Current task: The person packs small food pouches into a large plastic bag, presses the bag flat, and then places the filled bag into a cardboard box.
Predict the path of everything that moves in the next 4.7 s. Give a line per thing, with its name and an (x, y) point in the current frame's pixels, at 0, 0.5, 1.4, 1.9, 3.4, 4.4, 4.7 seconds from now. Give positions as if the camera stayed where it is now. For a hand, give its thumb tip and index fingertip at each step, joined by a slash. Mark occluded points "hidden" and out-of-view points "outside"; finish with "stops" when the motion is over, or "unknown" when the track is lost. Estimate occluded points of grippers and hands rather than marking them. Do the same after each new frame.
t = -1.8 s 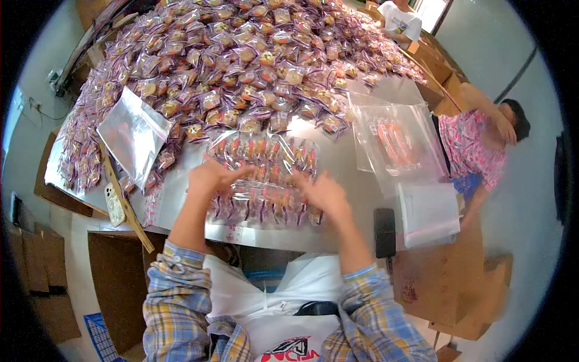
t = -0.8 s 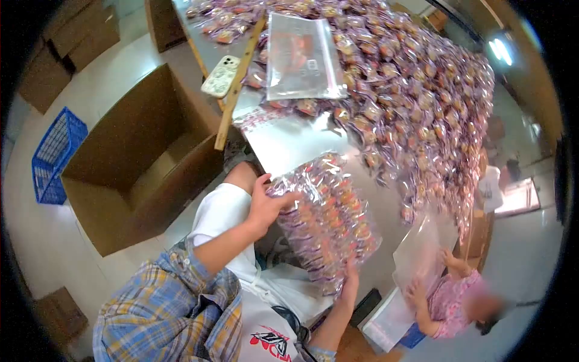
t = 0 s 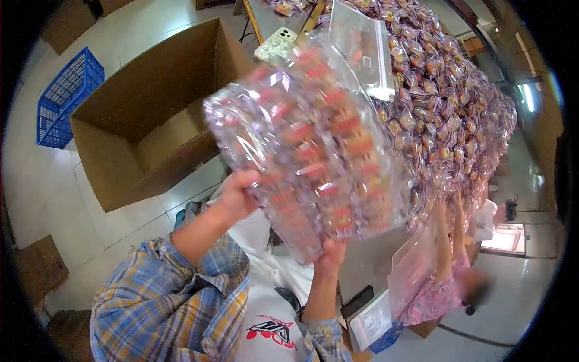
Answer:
clear bag filled with snack pouches: (308, 145) (124, 87) (190, 138) (187, 128) hidden (334, 131) (334, 131)
left hand: (252, 175)/(271, 158) (88, 121)/(95, 110) (195, 145)/(185, 129) (189, 115)/(173, 122) (238, 153)/(236, 154) (346, 180)/(356, 160) (361, 178)/(369, 156)
right hand: (325, 243)/(333, 208) (306, 144)/(321, 124) (307, 159)/(320, 137) (306, 159)/(318, 138) (302, 164)/(315, 141) (441, 276)/(450, 251) (458, 269)/(466, 226)

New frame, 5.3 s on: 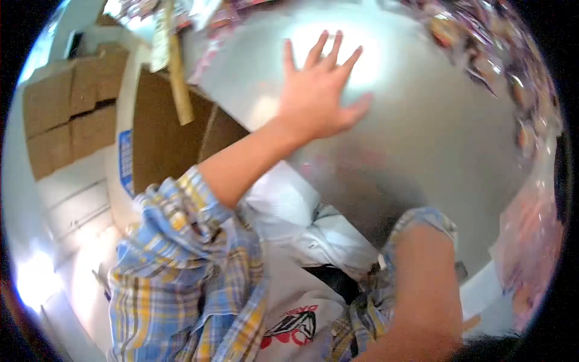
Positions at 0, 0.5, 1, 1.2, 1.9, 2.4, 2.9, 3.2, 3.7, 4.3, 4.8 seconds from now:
left hand: (366, 97)/(356, 49) (368, 103)/(357, 51) (370, 99)/(360, 47) (366, 90)/(351, 37) (375, 93)/(361, 43) (376, 95)/(361, 44) (366, 92)/(353, 38) (369, 87)/(355, 37) (364, 87)/(347, 35) (368, 87)/(358, 41) (366, 87)/(360, 37)
right hand: outside/(102, 314) outside/(101, 276) (183, 336)/(103, 236) (159, 305)/(92, 186) (180, 350)/(108, 278) outside outside/(128, 341) outside/(113, 333) outside (186, 186)/(100, 63) (370, 39)/(387, 9)

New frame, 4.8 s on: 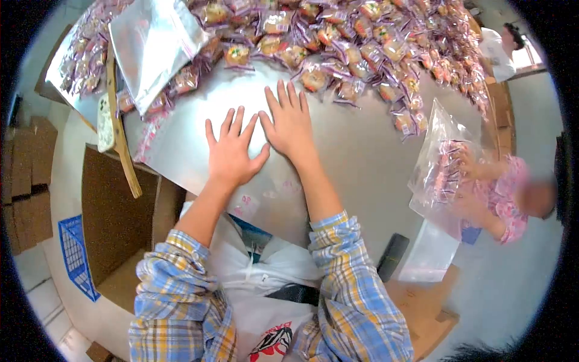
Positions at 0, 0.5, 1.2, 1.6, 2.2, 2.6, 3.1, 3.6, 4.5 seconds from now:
single empty clear printed plastic bag: (154, 50) (154, 50) (154, 50) (147, 38) outside outside hidden (300, 268) (284, 208)
stack of clear bags with orange logo: (154, 52) (154, 52) (154, 52) (154, 52) (166, 26) (179, 21) (165, 29) stops
left hand: (264, 146)/(254, 114) (265, 146)/(254, 115) (173, 81)/(166, 63) (155, 69)/(152, 56) unknown
right hand: (261, 113)/(269, 87) (290, 193)/(295, 168) (318, 214)/(324, 221) (319, 216)/(324, 220) (319, 215)/(323, 220) (319, 215)/(322, 215) (316, 224)/(323, 209) (362, 299)/(391, 262) (316, 231)/(336, 209)

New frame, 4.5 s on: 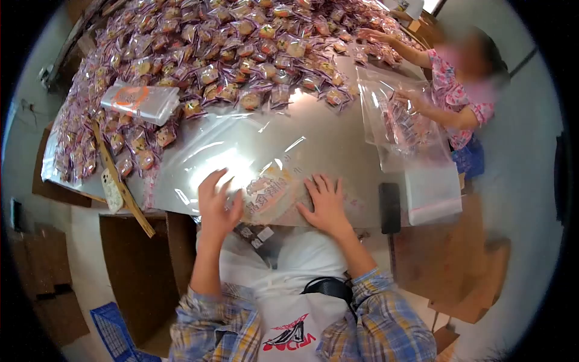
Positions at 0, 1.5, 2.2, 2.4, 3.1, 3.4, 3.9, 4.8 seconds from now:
single empty clear printed plastic bag: (258, 186) (259, 196) (270, 207) (292, 178) (260, 186) (258, 175) (274, 172) (273, 180)
left hand: (237, 194)/(230, 175) (265, 193)/(257, 169) (292, 152)/(280, 121) (161, 181)/(207, 165) (241, 260)/(220, 243) (234, 242)/(212, 224) (209, 254)/(197, 246) (245, 221)/(230, 198)
right hand: (300, 204)/(307, 180) (321, 215)/(334, 203) (277, 303)/(269, 290) (301, 271)/(299, 262) (339, 218)/(330, 206) (319, 212)/(308, 180) (303, 194)/(307, 168) (275, 211)/(271, 189)

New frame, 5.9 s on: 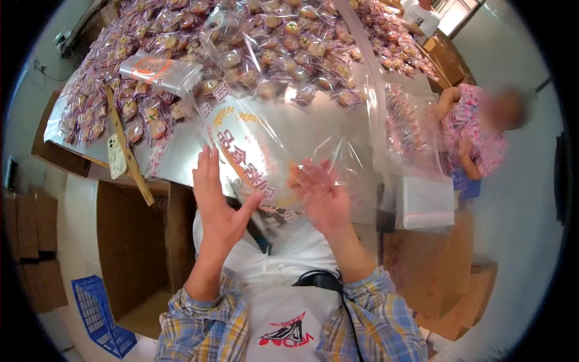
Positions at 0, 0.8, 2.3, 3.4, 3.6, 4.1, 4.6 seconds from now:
single empty clear printed plastic bag: (285, 136) (282, 167) (272, 157) (276, 149) stops
left hand: (257, 192)/(211, 150) (235, 163)/(238, 135) (244, 163)/(233, 139) (250, 152)/(245, 137) (250, 153)/(246, 137) (251, 151)/(246, 136) (248, 147)/(246, 134)
right hand: (336, 167)/(322, 161) (348, 189)/(354, 163) (309, 140)/(326, 122) (262, 70)/(288, 47) (270, 79)/(293, 54) (278, 76)/(295, 54) (275, 68)/(293, 53)

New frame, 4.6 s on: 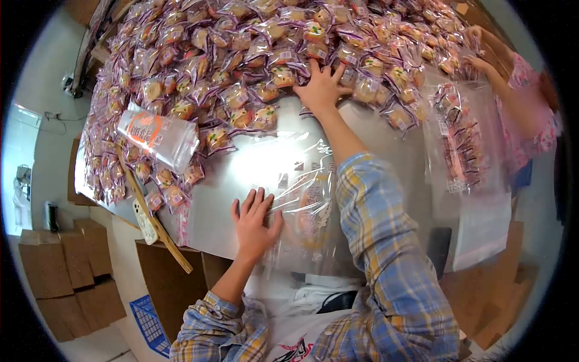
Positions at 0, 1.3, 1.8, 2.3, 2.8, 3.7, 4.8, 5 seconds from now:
handful of purple-edged snack pouches: hidden (361, 116) (353, 105) (346, 93) (280, 114) (293, 100) (293, 88) (329, 101)
right hand: (295, 88)/(314, 61) (363, 82)/(372, 49) (355, 120)/(352, 87) (359, 101)/(351, 72) (289, 134)/(273, 99) (305, 111)/(291, 84) (300, 94)/(296, 70) (329, 90)/(334, 78)

